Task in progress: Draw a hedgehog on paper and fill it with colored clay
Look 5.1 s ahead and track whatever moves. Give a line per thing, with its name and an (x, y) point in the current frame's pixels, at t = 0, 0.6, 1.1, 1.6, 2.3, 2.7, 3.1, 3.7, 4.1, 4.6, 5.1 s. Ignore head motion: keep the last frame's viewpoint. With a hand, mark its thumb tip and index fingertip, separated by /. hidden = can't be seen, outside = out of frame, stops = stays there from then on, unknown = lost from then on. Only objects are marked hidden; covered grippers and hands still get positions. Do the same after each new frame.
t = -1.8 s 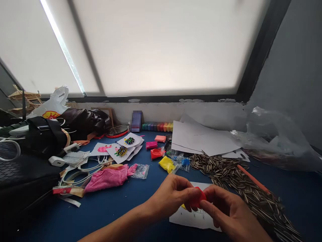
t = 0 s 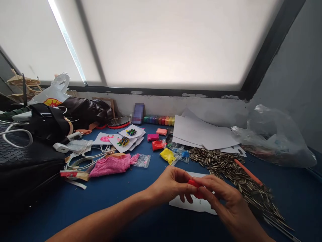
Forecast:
red clay piece: (196, 188) (197, 187) (202, 187) (208, 179) (205, 176) (203, 182) (201, 184) (201, 183) stops
left hand: (204, 191)/(199, 192) (202, 183)/(204, 188) (208, 187)/(206, 190) (214, 183)/(208, 183) (210, 178)/(205, 182) (210, 190)/(202, 189) (212, 191)/(201, 193) (208, 177)/(202, 184) (209, 179)/(206, 181) (207, 187)/(202, 183) (208, 179)/(202, 185)
right hand: (199, 188)/(187, 180) (201, 186)/(193, 184) (204, 182)/(200, 186) (207, 175)/(207, 186) (206, 175)/(205, 185) (206, 177)/(203, 184) (203, 179)/(201, 186) (205, 176)/(201, 180) (202, 180)/(202, 189) (206, 177)/(200, 185) (206, 178)/(199, 176)

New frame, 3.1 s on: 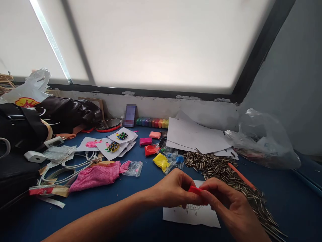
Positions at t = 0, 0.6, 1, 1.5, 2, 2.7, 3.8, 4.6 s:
red clay piece: (197, 194) (197, 193) (198, 192) (196, 189) (198, 192) (197, 189) stops
left hand: (209, 202)/(197, 203) (205, 187)/(198, 193) (206, 189)/(202, 189) (204, 197)/(198, 192) (204, 189)/(198, 194) (203, 198)/(197, 193) (208, 200)/(196, 195) (207, 191)/(196, 193)
right hand: (199, 189)/(197, 196) (201, 186)/(196, 188) (199, 190)/(198, 199) (202, 186)/(196, 194) (202, 187)/(194, 184) (202, 188)/(192, 181) (201, 187)/(201, 206) (202, 184)/(198, 198)

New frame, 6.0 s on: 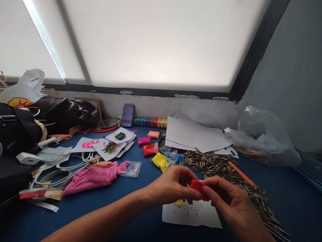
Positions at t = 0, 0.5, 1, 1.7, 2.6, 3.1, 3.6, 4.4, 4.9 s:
left hand: (205, 198)/(198, 190) (207, 199)/(200, 198) (206, 200)/(210, 201) (206, 201)/(206, 208) (207, 187)/(202, 192) (207, 192)/(200, 195) (203, 182)/(200, 183) (203, 190)/(197, 190) (204, 188)/(200, 190)
right hand: (201, 186)/(197, 188) (202, 186)/(197, 190) (202, 184)/(196, 188) (198, 190)/(196, 197) (200, 186)/(195, 189) (201, 185)/(193, 185) (199, 185)/(197, 186) (199, 188)/(191, 183) (200, 185)/(197, 190)

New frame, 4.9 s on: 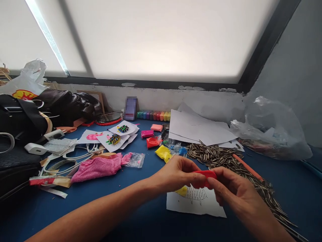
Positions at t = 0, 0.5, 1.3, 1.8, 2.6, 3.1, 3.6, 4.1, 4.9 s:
red clay piece: (205, 177) (205, 176) (202, 178) (201, 179) (205, 181) (211, 174) (212, 182) (210, 184) (209, 184)
left hand: (211, 179)/(206, 182) (208, 175)/(206, 179) (212, 175)/(205, 180) (213, 182)/(206, 182) (210, 182)/(203, 180) (211, 185)/(202, 183) (210, 193)/(201, 192) (213, 195)/(203, 193) (213, 195)/(203, 193)
right hand: (206, 176)/(203, 181) (203, 181)/(200, 186) (201, 182)/(200, 190) (205, 176)/(202, 183) (197, 188)/(207, 165) (206, 174)/(204, 178) (202, 181)/(198, 184) (205, 176)/(201, 186) (204, 176)/(202, 185)

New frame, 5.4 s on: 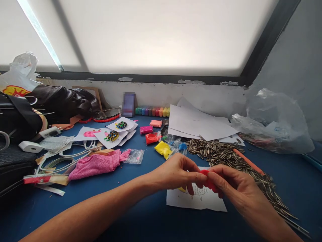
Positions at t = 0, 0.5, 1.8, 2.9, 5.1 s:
red clay piece: (209, 180) (205, 178) (194, 185) stops
left hand: (216, 180)/(205, 186) (208, 170)/(203, 180) (180, 196)/(190, 175) (180, 195)/(198, 176) (180, 193)/(197, 178)
right hand: (207, 171)/(200, 175) (206, 172)/(201, 179) (196, 178)/(195, 186) (209, 182)/(198, 180) (207, 207)/(184, 187)

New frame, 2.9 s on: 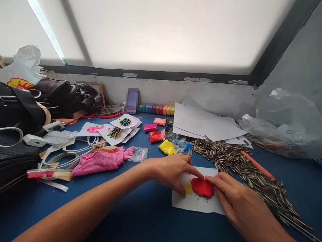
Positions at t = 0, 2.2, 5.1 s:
left hand: (186, 197)/(205, 178) (186, 195)/(203, 180) (188, 171)/(194, 176)
right hand: (216, 185)/(204, 182) (214, 211)/(190, 189) unknown

